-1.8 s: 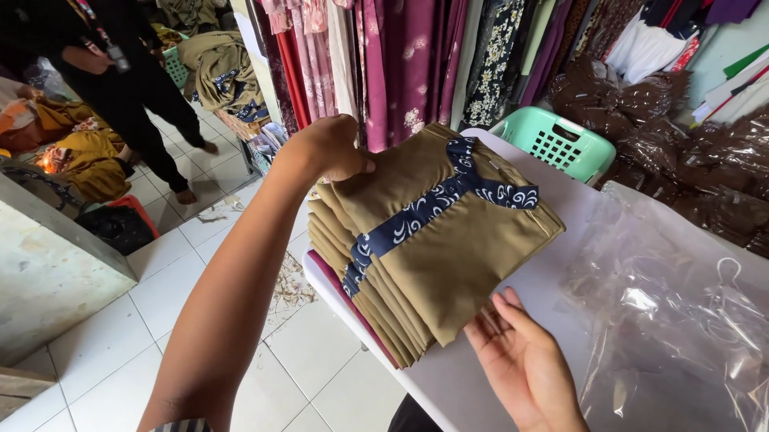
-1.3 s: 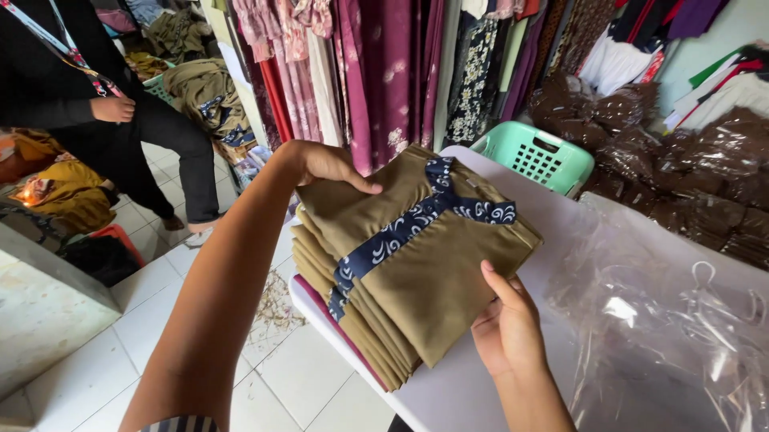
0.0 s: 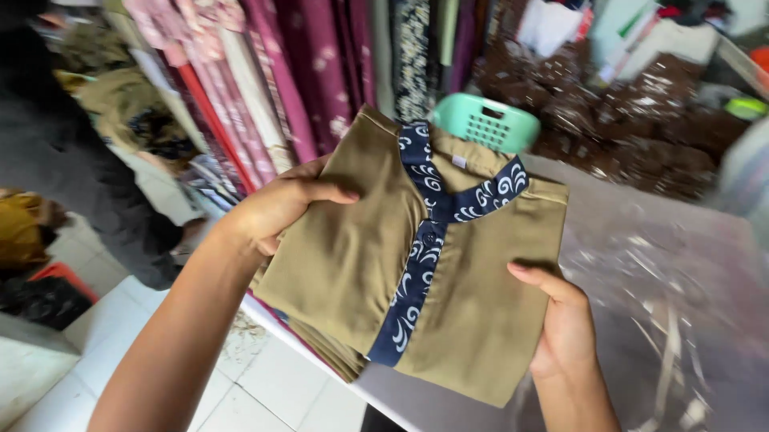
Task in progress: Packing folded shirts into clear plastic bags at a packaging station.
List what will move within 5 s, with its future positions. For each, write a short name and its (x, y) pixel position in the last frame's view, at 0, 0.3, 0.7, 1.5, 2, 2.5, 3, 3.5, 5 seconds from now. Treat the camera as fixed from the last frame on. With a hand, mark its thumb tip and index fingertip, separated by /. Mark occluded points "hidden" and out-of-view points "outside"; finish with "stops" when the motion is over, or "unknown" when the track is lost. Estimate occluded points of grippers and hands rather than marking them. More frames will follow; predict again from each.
folded olive shirt with navy patterned collar: (418, 258) (571, 360) (643, 400) (682, 366) (653, 407) (719, 422) (720, 427) outside outside
clear plastic bag: (637, 354) (637, 354) (637, 354) (637, 354) (637, 354) (637, 354) (637, 354) (616, 363) (684, 272)
left hand: (358, 199)/(371, 179) (506, 303)/(506, 259) (589, 349)/(573, 310) outside/(678, 347) (666, 358)/(618, 308) (738, 355)/(718, 328) (705, 336)/(698, 319) outside/(659, 387) (701, 394)/(728, 400)
right hand: (514, 269)/(506, 251) (670, 387)/(659, 358) (716, 431)/(743, 377) (668, 360)/(689, 311) (677, 388)/(680, 340) outside outside/(730, 393) outside outside/(692, 412)

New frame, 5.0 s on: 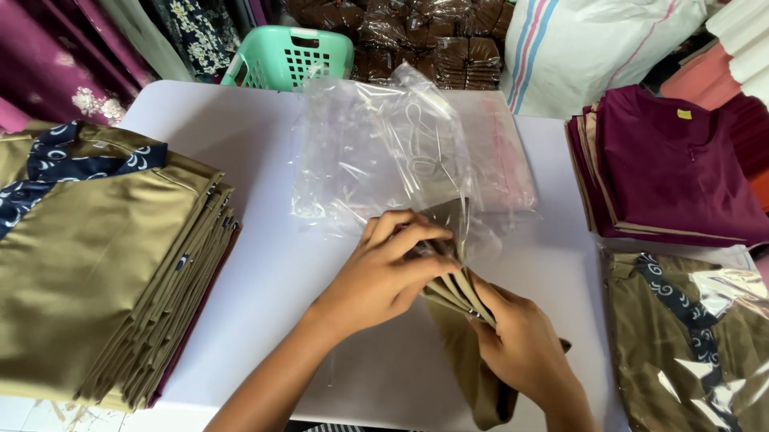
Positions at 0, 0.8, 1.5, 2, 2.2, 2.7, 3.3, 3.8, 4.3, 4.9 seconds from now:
folded olive shirt with navy patterned collar: (469, 306) (448, 285) (460, 247) (454, 233) (447, 236) (442, 242) (445, 262) (449, 276) (449, 277) (472, 292)
clear plastic bag: (402, 162) (435, 176) (477, 224) (486, 252) (475, 256) (464, 257) (467, 282) (465, 296) (462, 290) (487, 284)
left hand: (436, 268)/(455, 263) (388, 260)/(420, 242) (395, 292)/(422, 277) (376, 329)/(409, 304) (377, 320)/(379, 297) (380, 326)/(373, 304) (310, 274)/(316, 257) (342, 178)/(346, 179) (361, 168)/(365, 169) (442, 151)/(429, 166)
right hand: (478, 321)/(460, 278) (448, 296)/(454, 271) (460, 264)/(465, 236) (458, 244)/(466, 213) (458, 241)/(470, 217) (452, 242)/(463, 209) (451, 269)/(457, 222) (454, 281)/(461, 238) (464, 257)/(473, 281) (479, 296)/(482, 263)

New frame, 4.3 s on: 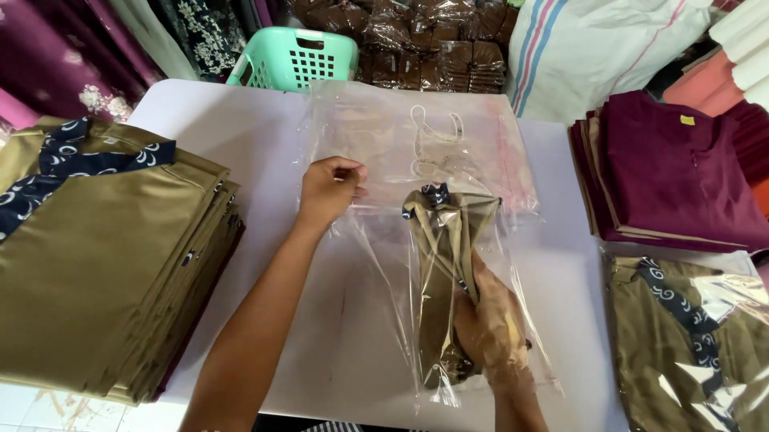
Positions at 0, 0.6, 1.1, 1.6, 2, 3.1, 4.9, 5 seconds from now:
folded olive shirt with navy patterned collar: (449, 281) (472, 296) (472, 302) (490, 278) (483, 281) (458, 266) (442, 266) (442, 267)
clear plastic bag: (463, 294) (479, 297) (482, 293) (508, 279) (497, 285) (473, 276) (453, 282) (453, 282)
left hand: (363, 171)/(366, 172) (443, 155)/(430, 170) (533, 158)/(525, 152) (454, 378)/(423, 294) (432, 348)/(413, 321) (419, 350)/(413, 325) (393, 358)/(392, 352) (390, 361)/(387, 355)
right hand: (465, 260)/(474, 284) (479, 300)/(483, 266) (483, 313)/(486, 280) (497, 274)/(510, 246) (494, 277)/(503, 252) (461, 284)/(487, 243) (508, 302)/(473, 268) (481, 310)/(465, 261)

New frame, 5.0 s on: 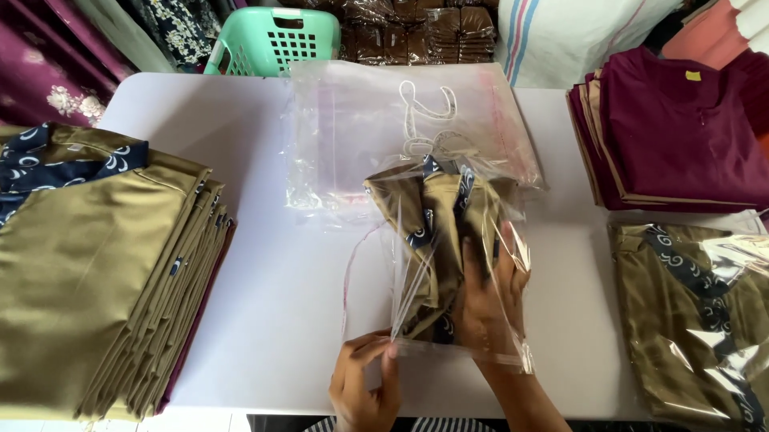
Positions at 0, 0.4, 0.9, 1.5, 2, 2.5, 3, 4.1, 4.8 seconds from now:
folded olive shirt with navy patterned collar: (442, 246) (440, 252) (450, 256) (458, 255) (450, 256) (453, 259) (444, 253) (451, 253) (452, 260)
left hand: (394, 347)/(392, 342) (397, 362)/(398, 364) (418, 369)/(419, 367) (439, 368)/(433, 372) (395, 360)/(396, 344) (374, 191)/(368, 195) (369, 183)/(361, 173) (405, 361)/(407, 353) (407, 358)/(406, 350)
right hand: (485, 287)/(465, 239) (438, 284)/(456, 239) (404, 287)/(417, 234) (409, 249)/(439, 234) (399, 259)/(387, 227) (390, 285)/(393, 241) (395, 261)/(403, 219) (390, 214)/(395, 188) (377, 211)/(377, 181)

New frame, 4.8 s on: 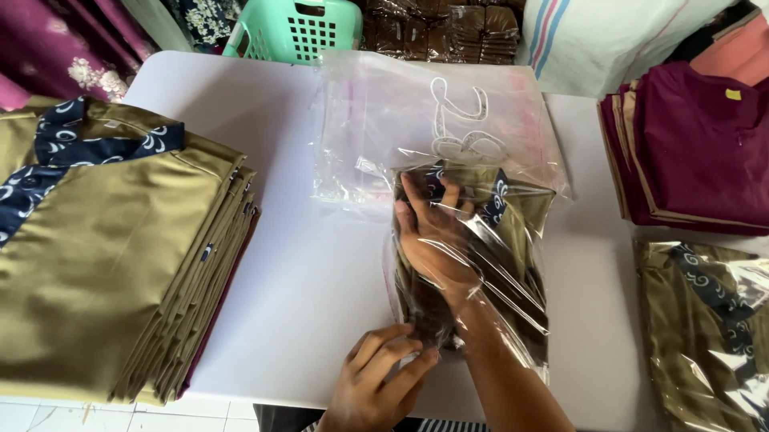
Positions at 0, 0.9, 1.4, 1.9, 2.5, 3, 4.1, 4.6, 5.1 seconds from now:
folded olive shirt with navy patterned collar: (475, 264) (469, 262) (464, 261) (462, 261) (476, 262) (478, 265) (488, 293) (495, 303) (493, 308)
clear plastic bag: (475, 271) (471, 276) (464, 274) (461, 275) (476, 275) (485, 276) (490, 309) (497, 319) (496, 325)
left hand: (431, 361)/(433, 353) (399, 182)/(390, 182) (389, 177)/(388, 174) (383, 177)/(377, 170) (464, 373)/(455, 323) (481, 392)/(488, 385) (429, 262)/(425, 225) (425, 277)/(416, 234) (396, 276)/(384, 276)
right hand: (402, 210)/(403, 179) (408, 250)/(406, 208) (394, 331)/(391, 278) (426, 329)/(440, 277) (458, 308)/(491, 263) (458, 258)/(493, 219) (455, 300)/(502, 262) (478, 321)/(527, 279) unknown

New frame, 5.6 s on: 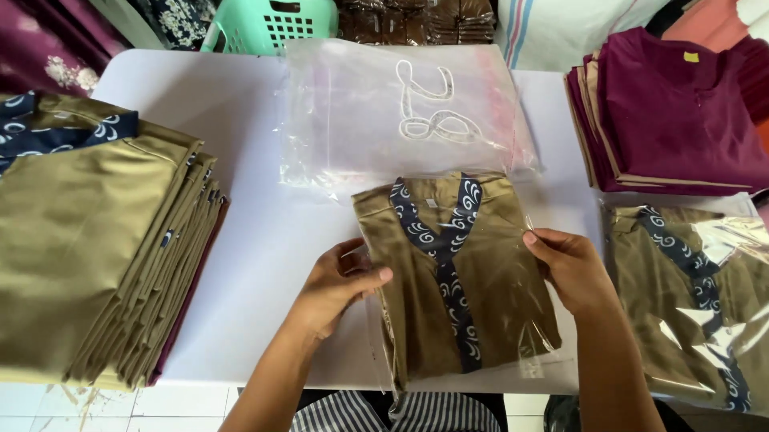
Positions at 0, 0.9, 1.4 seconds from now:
folded olive shirt with navy patterned collar: (457, 276) (445, 267) (439, 265)
clear plastic bag: (459, 288) (447, 281) (440, 279)
left hand: (390, 269)/(361, 244) (362, 284)/(364, 290) (353, 287)/(352, 275)
right hand: (527, 238)/(523, 237) (533, 298)/(535, 291) (526, 302)/(527, 292)

